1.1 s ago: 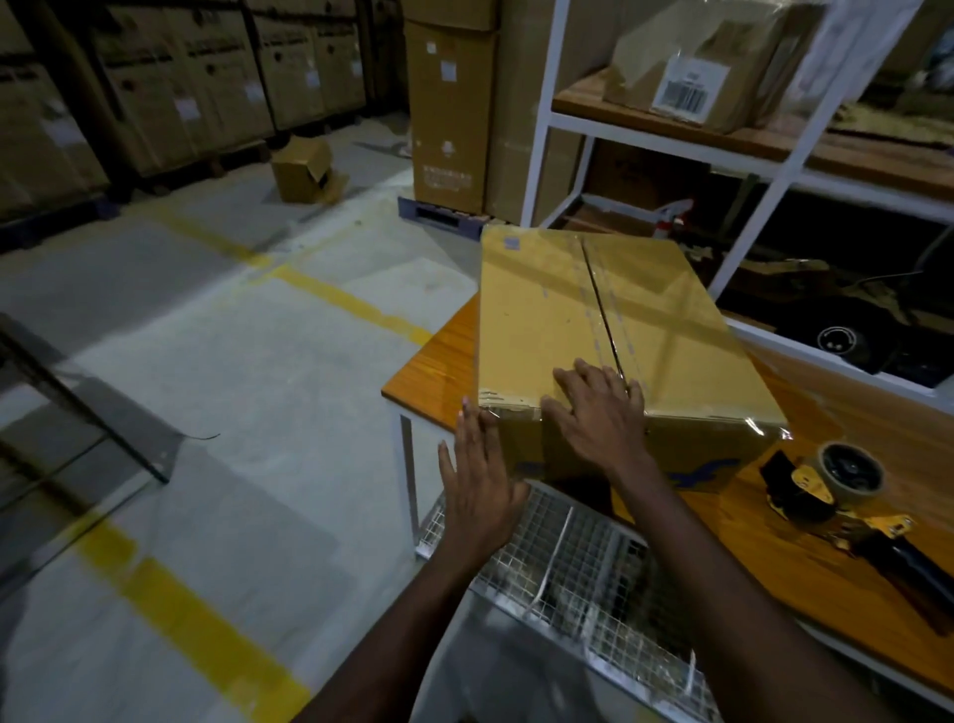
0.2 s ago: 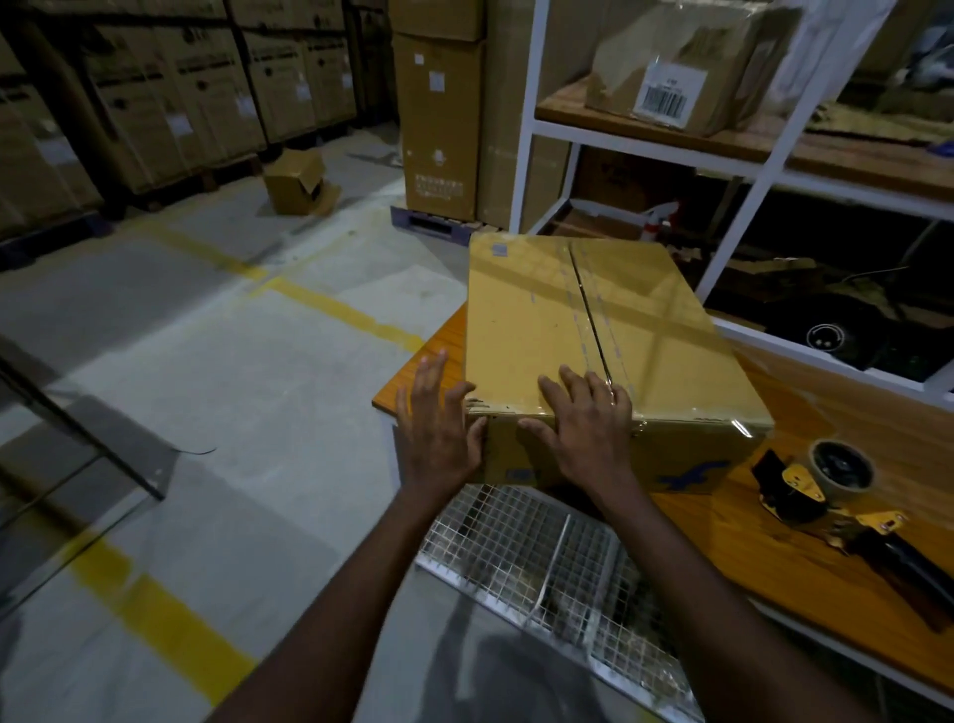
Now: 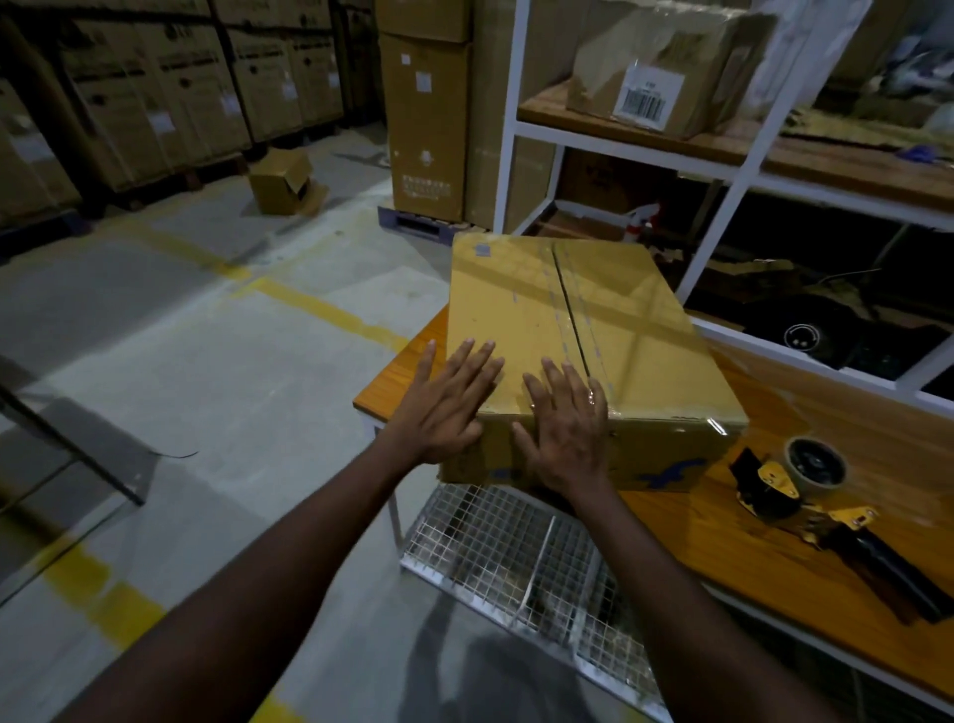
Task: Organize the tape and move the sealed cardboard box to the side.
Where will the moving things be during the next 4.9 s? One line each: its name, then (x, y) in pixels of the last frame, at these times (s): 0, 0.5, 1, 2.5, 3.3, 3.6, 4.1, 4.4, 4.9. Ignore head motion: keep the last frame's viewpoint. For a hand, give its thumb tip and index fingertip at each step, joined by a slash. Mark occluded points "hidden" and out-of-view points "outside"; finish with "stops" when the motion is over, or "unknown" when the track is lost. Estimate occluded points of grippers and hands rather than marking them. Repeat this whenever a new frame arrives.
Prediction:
sealed cardboard box: (578, 350) (578, 350) (580, 350) (585, 346) (580, 347) (566, 344) (571, 350) (573, 350) (717, 321)
left hand: (485, 415)/(496, 359) (504, 417)/(503, 377) (508, 415)/(500, 377) (588, 401)/(566, 374) (572, 406)/(549, 371) (470, 398)/(466, 370) (499, 459)/(479, 381) (494, 448)/(480, 381) (601, 429)/(592, 349)
right hand: (515, 419)/(530, 377) (513, 357)/(542, 312) (658, 408)/(715, 403) (746, 377)/(739, 363) (712, 366)/(725, 349) (668, 387)/(673, 378) (607, 464)/(663, 410) (624, 468)/(669, 411) (775, 485)/(863, 424)

